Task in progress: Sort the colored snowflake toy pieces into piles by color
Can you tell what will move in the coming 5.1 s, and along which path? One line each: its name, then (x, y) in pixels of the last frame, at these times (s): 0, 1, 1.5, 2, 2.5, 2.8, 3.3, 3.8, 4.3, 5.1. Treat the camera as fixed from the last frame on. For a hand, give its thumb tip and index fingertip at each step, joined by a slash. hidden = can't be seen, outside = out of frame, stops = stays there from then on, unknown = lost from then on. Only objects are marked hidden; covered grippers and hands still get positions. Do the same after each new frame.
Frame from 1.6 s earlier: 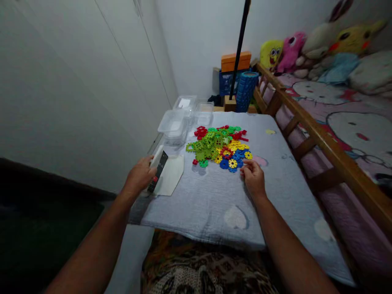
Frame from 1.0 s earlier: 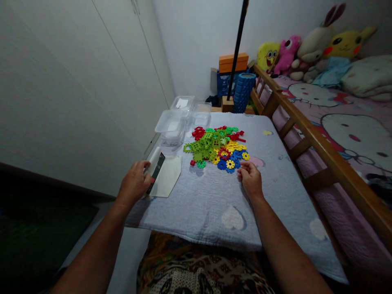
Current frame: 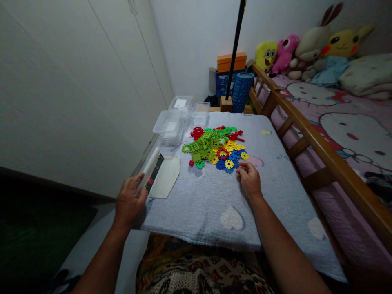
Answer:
white folded cloth: (163, 176) (163, 174) (163, 173) (163, 172) (165, 169) (162, 161) (165, 165) (167, 168) (166, 167) (155, 175)
left hand: (144, 186)/(144, 175) (146, 187)/(150, 174) (149, 190)/(154, 176) (153, 195)/(166, 186) (159, 194)/(172, 185) (182, 169)/(185, 167) (177, 167)/(182, 165) (172, 167)/(163, 153) (171, 167)/(163, 155) (190, 142)/(189, 140)
right hand: (240, 170)/(238, 165) (239, 170)/(238, 165) (239, 170)/(237, 165) (238, 170)/(237, 165) (238, 170)/(237, 166) (239, 170)/(238, 165) (239, 169)/(237, 166) (238, 170)/(236, 166) (238, 170)/(236, 166) (244, 163)/(240, 161)

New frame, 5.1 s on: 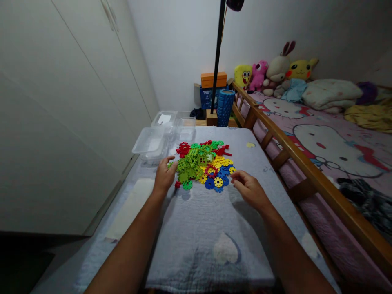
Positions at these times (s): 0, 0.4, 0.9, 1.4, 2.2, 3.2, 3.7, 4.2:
pile of colorful snowflake pieces: (203, 164) (203, 164) (203, 164) (201, 168) (200, 177) (201, 181) stops
left hand: (176, 162)/(175, 158) (180, 157)/(179, 155) (183, 161)/(182, 158) (195, 164)/(192, 157) (189, 161)/(187, 156) (201, 150)/(204, 150) (196, 147)/(193, 146) (203, 148)/(202, 150)
right hand: (234, 182)/(230, 180) (236, 166)/(230, 164) (221, 169)/(220, 160) (208, 173)/(211, 156) (210, 153)/(208, 150) (210, 175)/(205, 161) (216, 148)/(217, 140) (200, 155)/(199, 152)

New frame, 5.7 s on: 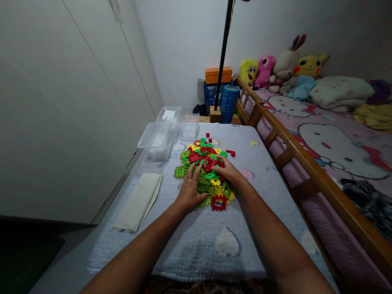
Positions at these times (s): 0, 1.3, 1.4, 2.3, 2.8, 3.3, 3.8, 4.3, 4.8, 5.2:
pile of colorful snowflake pieces: (207, 170) (210, 176) (210, 177) (210, 181) (207, 179) (205, 179) (205, 177) (206, 177) (205, 178) (210, 176)
left hand: (206, 194)/(202, 166) (197, 171)/(185, 155) (197, 171)/(184, 155) (200, 156)/(201, 151) (197, 143)/(193, 139) (205, 156)/(203, 154) (207, 171)/(205, 157) (204, 195)/(203, 171) (193, 222)/(190, 181) (211, 203)/(203, 170)
right hand: (212, 167)/(214, 158) (220, 154)/(223, 150) (219, 155)/(223, 151) (210, 166)/(207, 159) (229, 215)/(229, 178) (216, 196)/(219, 169) (213, 168)/(215, 151) (211, 158)/(213, 144) (211, 171)/(217, 156) (209, 171)/(215, 156)

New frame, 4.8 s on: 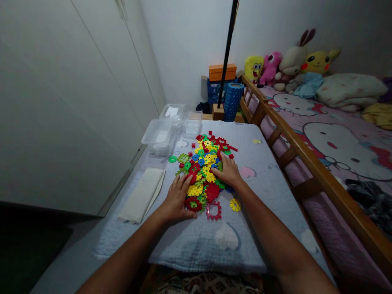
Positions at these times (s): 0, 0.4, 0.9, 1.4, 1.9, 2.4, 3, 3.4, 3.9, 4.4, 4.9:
left hand: (194, 216)/(192, 177) (212, 198)/(204, 167) (215, 185)/(200, 157) (201, 187)/(188, 160) (205, 181)/(199, 156) (196, 163)/(191, 151) (201, 159)/(194, 149) (190, 154)/(188, 148) (192, 156)/(188, 151) (188, 151)/(189, 148) (185, 152)/(182, 143)
right hand: (213, 168)/(219, 153) (211, 167)/(216, 153) (217, 158)/(219, 150) (206, 148)/(206, 138) (208, 145)/(206, 143) (216, 152)/(214, 154) (207, 151)/(209, 144) (210, 144)/(211, 147) (197, 142)/(201, 135) (201, 152)/(200, 154) (187, 147)/(189, 140)

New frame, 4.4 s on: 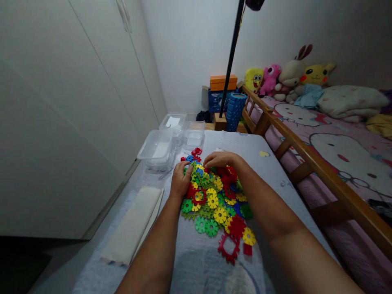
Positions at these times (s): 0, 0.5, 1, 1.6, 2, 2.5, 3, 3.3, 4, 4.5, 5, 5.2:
left hand: (191, 167)/(191, 163) (187, 167)/(184, 156) (195, 173)/(197, 161) (196, 173)/(194, 166) (210, 173)/(208, 169) (204, 179)/(203, 169) (204, 246)/(194, 192) (218, 230)/(207, 184) (191, 166)/(191, 163) (196, 167)/(196, 166) (194, 165)/(192, 163) (193, 165)/(191, 163)
right hand: (205, 168)/(203, 169) (189, 161)/(191, 152) (200, 171)/(195, 167) (236, 235)/(237, 188) (223, 229)/(225, 193) (225, 200)/(229, 178) (231, 191)/(236, 177) (229, 191)/(227, 176) (234, 188)/(232, 178) (235, 186)/(231, 178) (243, 172)/(242, 167) (242, 174)/(238, 169)

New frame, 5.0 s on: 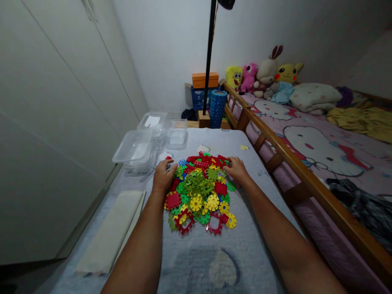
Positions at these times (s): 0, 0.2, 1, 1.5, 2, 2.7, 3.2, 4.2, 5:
red square frame piece: (224, 162) (221, 164) (220, 165) (231, 149) (233, 144) stops
red stick piece: hidden (222, 157) (222, 157) (222, 157) (222, 157) (222, 157) (222, 157) (233, 147) (230, 146)
right hand: (225, 166)/(224, 161) (225, 168)/(221, 163) (221, 169)/(218, 167) (233, 150)/(232, 152) (234, 145)/(236, 142) (229, 155)/(228, 153) (226, 159)/(225, 158) (234, 150)/(233, 147) (230, 163)/(229, 161)

